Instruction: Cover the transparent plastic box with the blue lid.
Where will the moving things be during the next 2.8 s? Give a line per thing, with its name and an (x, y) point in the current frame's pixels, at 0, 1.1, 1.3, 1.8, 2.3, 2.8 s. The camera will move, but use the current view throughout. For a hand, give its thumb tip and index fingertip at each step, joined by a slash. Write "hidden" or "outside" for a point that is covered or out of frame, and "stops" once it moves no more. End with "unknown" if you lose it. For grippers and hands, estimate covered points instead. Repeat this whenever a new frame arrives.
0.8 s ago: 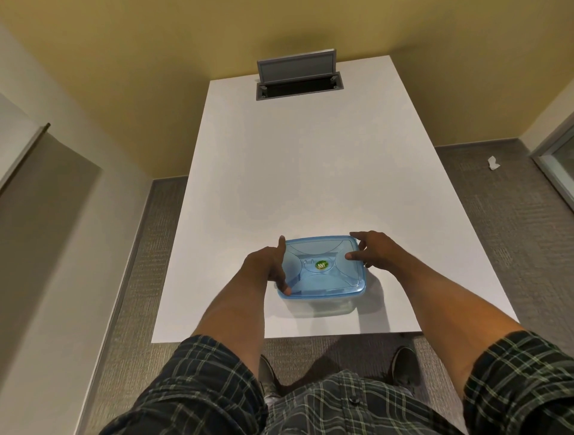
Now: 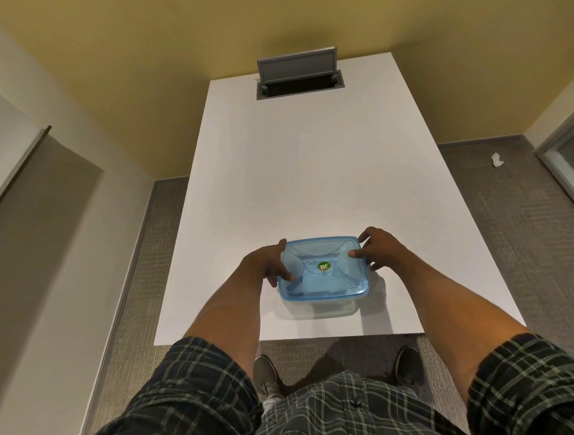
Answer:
left hand: (292, 282)/(284, 239) (292, 299)/(282, 239) stops
right hand: (351, 257)/(362, 245) (359, 285)/(360, 255) (360, 286)/(360, 257) (359, 287)/(352, 236) (350, 237)/(359, 248) (350, 239)/(362, 248)

